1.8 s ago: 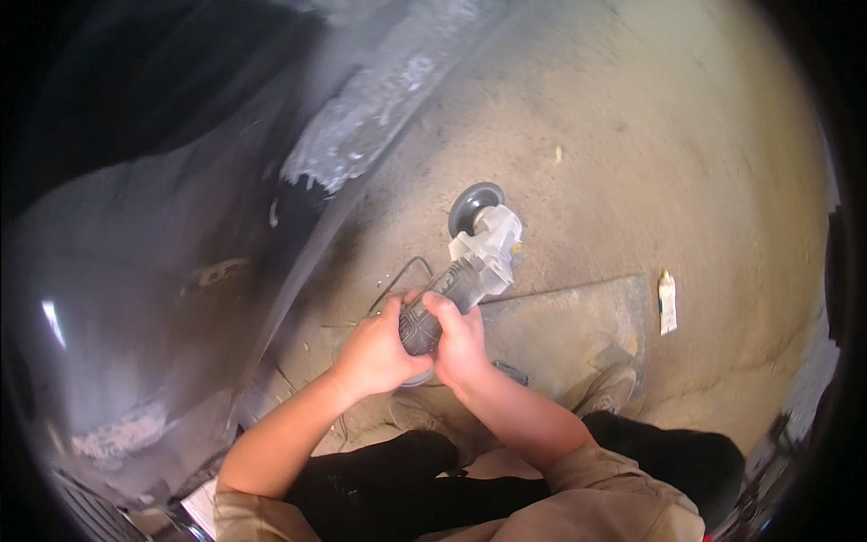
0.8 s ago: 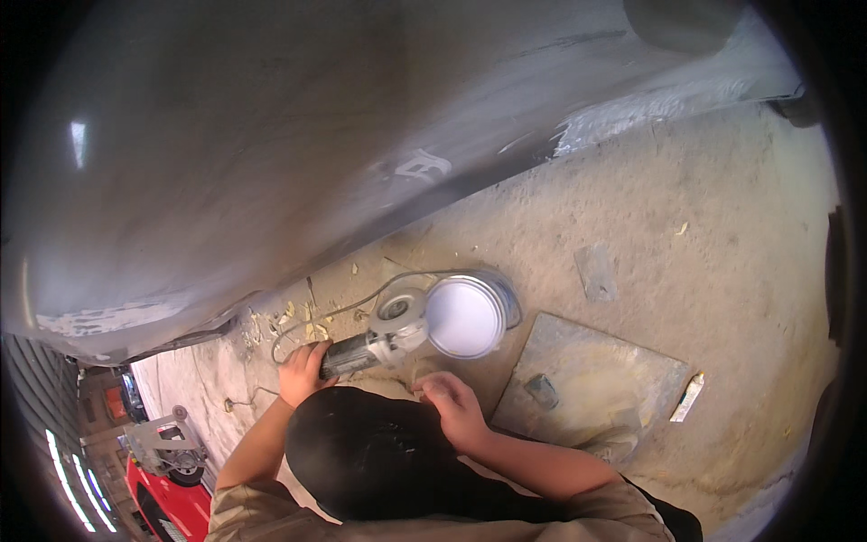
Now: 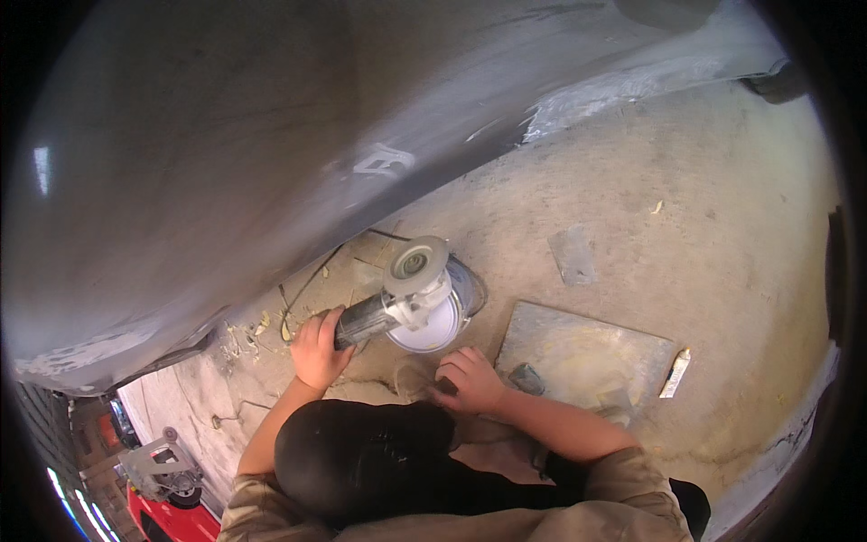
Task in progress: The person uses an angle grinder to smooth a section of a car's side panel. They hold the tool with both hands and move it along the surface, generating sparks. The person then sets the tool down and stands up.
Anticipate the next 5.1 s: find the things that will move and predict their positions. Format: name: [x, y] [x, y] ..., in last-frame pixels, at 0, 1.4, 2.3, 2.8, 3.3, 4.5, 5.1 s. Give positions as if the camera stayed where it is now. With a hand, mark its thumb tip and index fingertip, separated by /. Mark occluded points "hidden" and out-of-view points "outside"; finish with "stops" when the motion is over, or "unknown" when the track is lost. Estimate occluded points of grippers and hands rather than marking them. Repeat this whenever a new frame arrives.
angle grinder: [393, 302] [352, 251] [343, 287] stops
left hand: [348, 345]/[337, 309] [327, 288]/[314, 261] [305, 466]/[303, 416] [307, 529]/[334, 504] outside unknown
right hand: [434, 391]/[439, 375] [453, 350]/[461, 345] [659, 528]/[674, 494] outside outside unknown

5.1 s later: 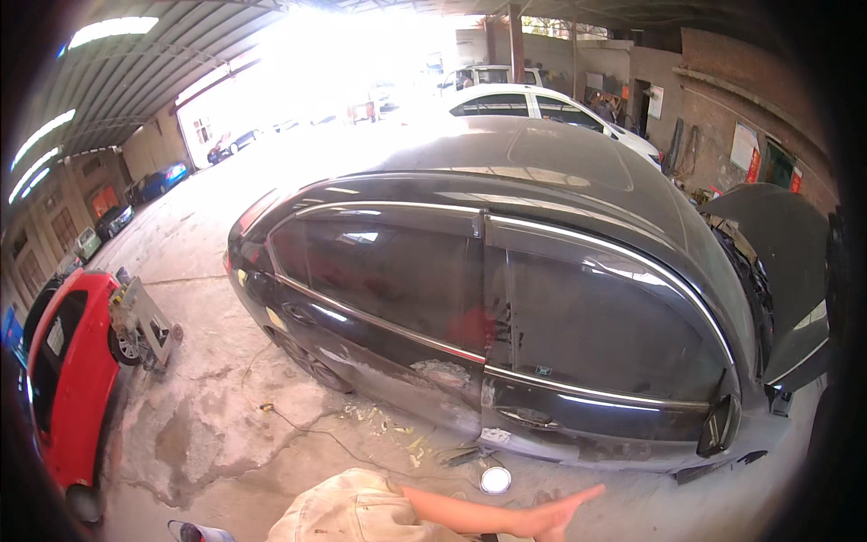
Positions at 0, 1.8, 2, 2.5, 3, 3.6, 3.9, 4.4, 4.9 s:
left hand: [562, 515]/[589, 496] [360, 541]/[350, 528] [381, 529]/[373, 516] [384, 536]/[381, 524] outside/[356, 534] outside/[365, 538] outside outside outside
right hand: [545, 488]/[561, 475] outside outside outside outside outside outside outside outside

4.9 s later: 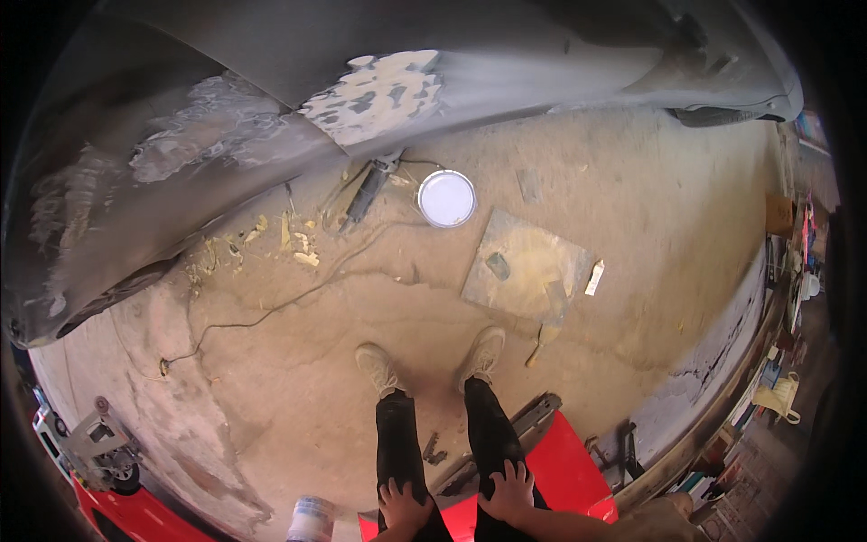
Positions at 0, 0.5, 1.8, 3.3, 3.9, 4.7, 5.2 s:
left hand: [429, 500]/[407, 482] [434, 498]/[411, 483] [426, 490]/[405, 475] [429, 485]/[408, 471] [432, 485]/[411, 472] [421, 473]/[408, 461] [381, 475]/[372, 451]
right hand: [480, 497]/[495, 474] [481, 495]/[496, 473] [487, 488]/[499, 468] [486, 485]/[500, 465] [489, 486]/[500, 466] [502, 469]/[509, 446] [474, 489]/[492, 440]

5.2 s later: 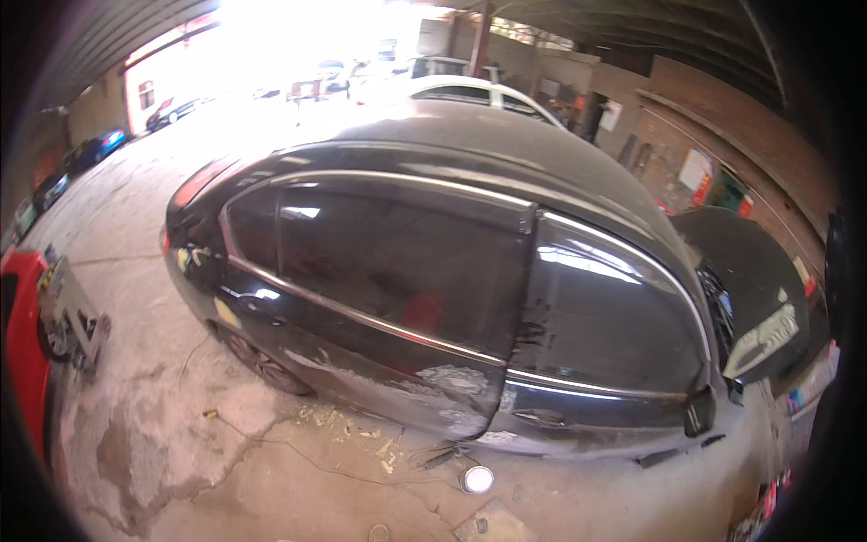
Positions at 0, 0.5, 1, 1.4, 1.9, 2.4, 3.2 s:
left hand: outside [328, 534]/[325, 530] [332, 529]/[328, 528] [316, 530]/[313, 530] [333, 534]/[332, 535] [308, 541]/[304, 541] [315, 538]/[312, 537]

